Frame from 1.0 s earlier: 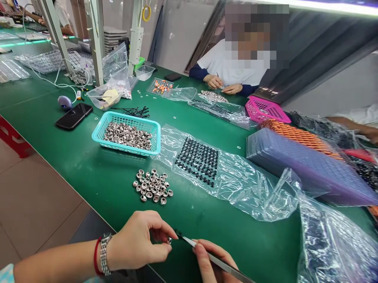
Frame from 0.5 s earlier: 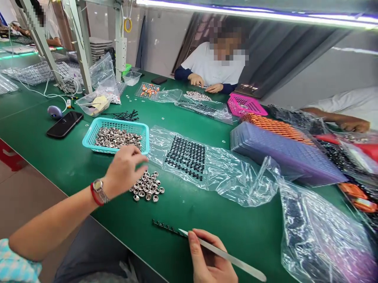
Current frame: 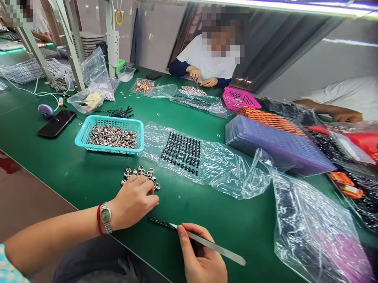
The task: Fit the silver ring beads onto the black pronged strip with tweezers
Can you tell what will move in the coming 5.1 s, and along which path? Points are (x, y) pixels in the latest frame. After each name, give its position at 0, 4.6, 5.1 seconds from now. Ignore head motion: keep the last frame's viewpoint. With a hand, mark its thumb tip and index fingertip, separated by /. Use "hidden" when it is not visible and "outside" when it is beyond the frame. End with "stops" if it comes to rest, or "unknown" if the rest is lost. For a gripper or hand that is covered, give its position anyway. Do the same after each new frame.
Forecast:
left hand: (156, 201)/(152, 204) (181, 271)/(169, 254) (180, 265)/(168, 254)

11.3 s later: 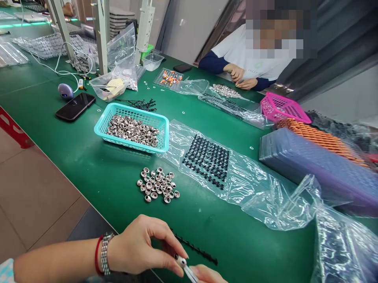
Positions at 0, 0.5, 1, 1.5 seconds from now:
silver ring bead: (181, 262) (181, 250) hidden hidden
left hand: outside/(189, 267) (188, 255)/(184, 243) (169, 187)/(169, 190) (166, 233)/(161, 238)

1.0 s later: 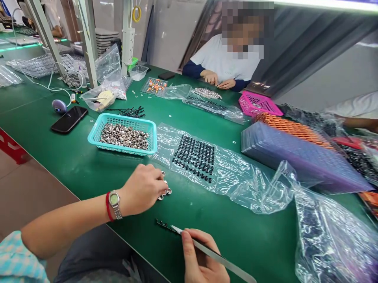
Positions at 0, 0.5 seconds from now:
left hand: (162, 186)/(163, 189) (162, 230)/(159, 235)

